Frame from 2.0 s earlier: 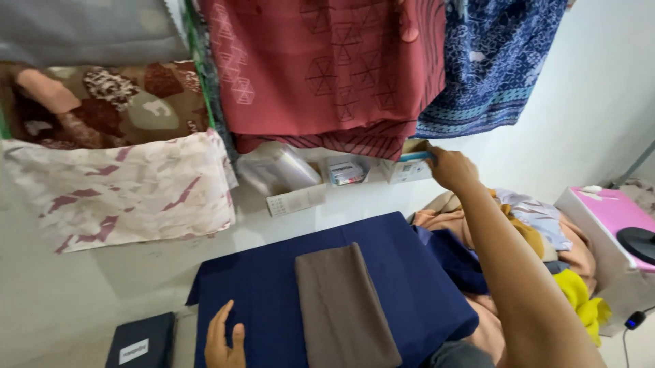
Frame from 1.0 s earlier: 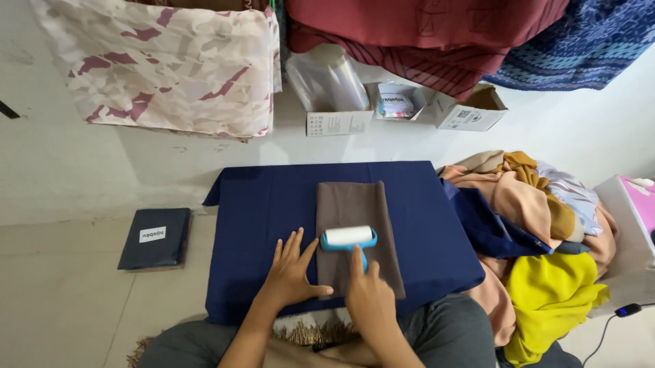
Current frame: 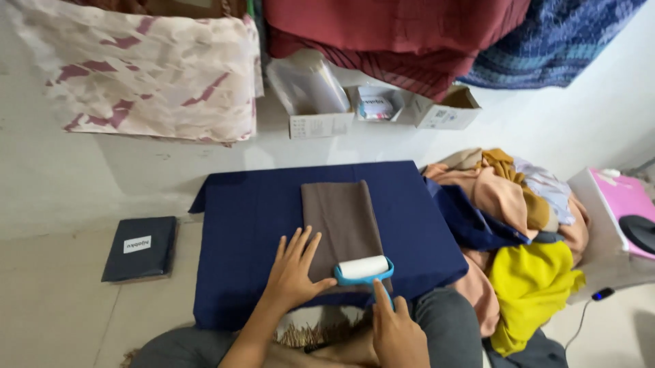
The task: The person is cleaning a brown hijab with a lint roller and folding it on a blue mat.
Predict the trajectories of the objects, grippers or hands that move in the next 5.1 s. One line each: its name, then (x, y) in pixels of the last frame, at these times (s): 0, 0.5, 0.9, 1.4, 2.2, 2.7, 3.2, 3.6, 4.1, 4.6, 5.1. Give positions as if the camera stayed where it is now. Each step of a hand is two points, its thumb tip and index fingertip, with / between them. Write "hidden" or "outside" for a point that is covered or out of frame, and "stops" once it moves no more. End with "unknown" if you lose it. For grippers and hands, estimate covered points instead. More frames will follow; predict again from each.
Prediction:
blue lint roller: (366, 275) (359, 223) (358, 191) (369, 277) (375, 204) (368, 200) (338, 243) (324, 197) (358, 252) (355, 220) (353, 181)
left hand: (336, 282)/(318, 234) (337, 285)/(316, 239) (340, 286)/(317, 240) (339, 288)/(315, 239) (342, 288)/(317, 239) (340, 287)/(314, 237) (331, 289)/(302, 238) (328, 290)/(305, 241) (328, 287)/(306, 235) (335, 287)/(320, 242) (335, 287)/(319, 242)
right hand: (373, 311)/(377, 281) (359, 253)/(365, 227) (359, 215)/(363, 193) (379, 314)/(378, 283) (375, 226)/(381, 207) (377, 227)/(379, 205) (347, 280)/(345, 248) (328, 223)/(329, 202) (371, 290)/(365, 260) (355, 250)/(355, 225) (361, 198)/(360, 176)

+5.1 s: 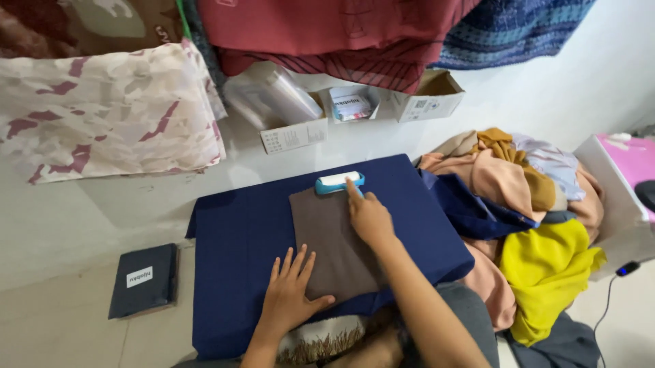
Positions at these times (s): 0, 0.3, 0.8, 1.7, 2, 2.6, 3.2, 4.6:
blue lint roller: (342, 185) (364, 278) (373, 241) (369, 156) (453, 80) (434, 96) (445, 101) (445, 101)
left hand: (335, 298)/(313, 253) (335, 301)/(312, 254) (333, 303)/(310, 255) (331, 298)/(310, 254) (314, 260)/(312, 243) unknown
right hand: (351, 201)/(348, 178) (379, 318)/(374, 286) (377, 271)/(382, 246) (394, 176)/(392, 155) (467, 108)/(471, 79) (443, 107)/(446, 84) (373, 236)/(352, 216) (372, 268)/(348, 263)

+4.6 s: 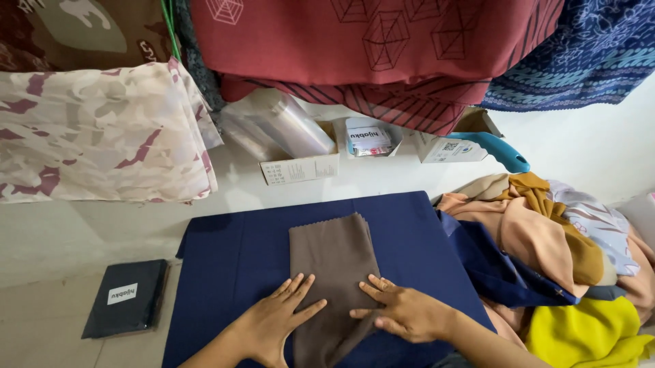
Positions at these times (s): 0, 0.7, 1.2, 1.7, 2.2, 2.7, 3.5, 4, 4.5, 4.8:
brown hijab: (334, 286) (331, 257) (331, 246) (329, 247) (331, 249) (335, 227) (334, 281) stops
blue lint roller: (487, 144) (487, 144) (487, 144) (487, 144) (487, 144) (487, 144) (487, 144) (507, 118) (325, 262) (364, 260)
left hand: outside/(325, 300) (302, 263)/(289, 281) (296, 228)/(288, 232) (308, 235)/(285, 233) (313, 236)/(293, 234) (304, 238)/(299, 228) (298, 290)/(302, 279) (310, 288)/(306, 256) stops
right hand: (377, 325)/(350, 312) (366, 226)/(364, 244) (360, 220)/(364, 222) (350, 223)/(368, 225) (347, 227)/(362, 233) (372, 232)/(378, 223) (483, 133)/(496, 122) (515, 168)/(523, 142) (353, 249)/(335, 252) (395, 255)/(373, 255)

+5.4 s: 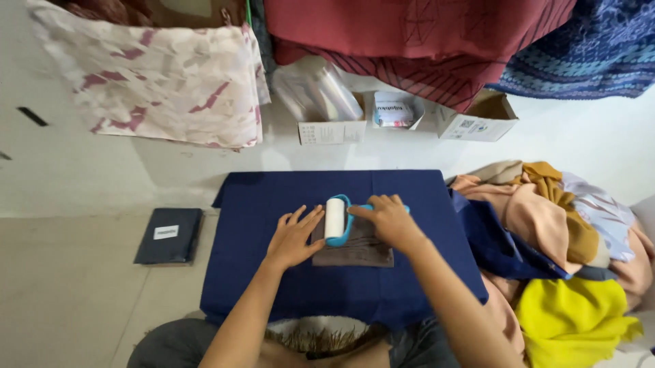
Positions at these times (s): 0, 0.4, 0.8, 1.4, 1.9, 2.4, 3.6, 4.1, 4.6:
brown hijab: (353, 239) (353, 239) (353, 239) (353, 239) (353, 239) (353, 239) (346, 245) (351, 200) (347, 239)
blue lint roller: (345, 219) (388, 220) (356, 216) (383, 229) (357, 210) (384, 249) (433, 220) stops
left hand: (326, 240)/(323, 212) (320, 236)/(320, 209) (318, 233)/(314, 208) (324, 234)/(320, 207) (324, 240)/(321, 211) (326, 242)/(323, 211) (320, 228)/(314, 214) (313, 222)/(320, 218) (305, 253)/(318, 252)
right hand: (375, 213)/(354, 210) (415, 224)/(394, 216) (386, 216)/(364, 211) (421, 249)/(391, 224) (387, 236)/(370, 210) (410, 292)/(396, 250) (367, 229)/(372, 216) (389, 221)/(386, 226) (420, 244)/(419, 235)

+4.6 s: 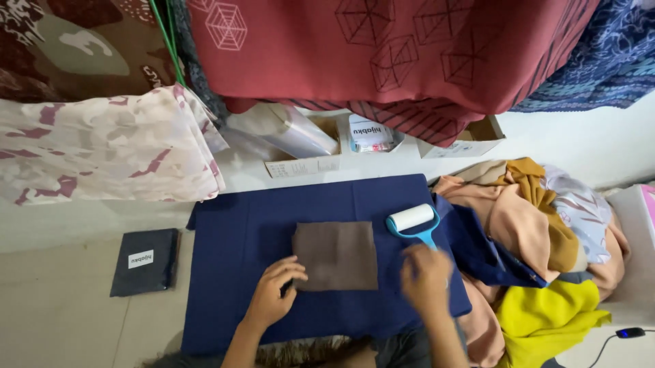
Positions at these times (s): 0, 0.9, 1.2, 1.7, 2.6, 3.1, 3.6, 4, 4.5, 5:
blue lint roller: (418, 228) (331, 252) (372, 252) (324, 237) (328, 275) (383, 271) (485, 171) (490, 143) (482, 149) (482, 149)
left hand: (292, 281)/(305, 278) (301, 254)/(301, 235) (304, 255)/(302, 235) (302, 255)/(300, 234) (304, 255)/(301, 234) (306, 254)/(302, 233) (304, 253)/(300, 232) (306, 251)/(302, 230) (312, 271)/(307, 254) (295, 285)/(302, 276)
right hand: (408, 262)/(407, 252) (339, 232)/(350, 246) (383, 233)/(390, 248) (329, 213)/(341, 224) (334, 252)/(351, 268) (394, 249)/(407, 267) (494, 184)/(486, 193) (485, 142)/(485, 160) (375, 291)/(374, 274) (367, 285)/(362, 276)

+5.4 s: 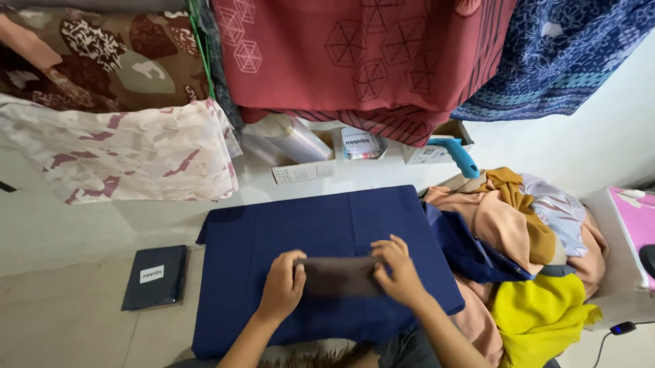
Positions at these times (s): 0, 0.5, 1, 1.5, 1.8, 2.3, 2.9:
left hand: (300, 264)/(304, 255) (306, 244)/(305, 233) (312, 277)/(304, 273) (303, 278)/(306, 280) (311, 277)/(308, 279) (306, 277)/(311, 275) (315, 305)/(317, 287)
right hand: (379, 265)/(373, 259) (366, 242)/(363, 233) (372, 275)/(369, 266) (365, 290)/(367, 266) (373, 284)/(369, 269) (378, 286)/(370, 274) (366, 300)/(362, 282)

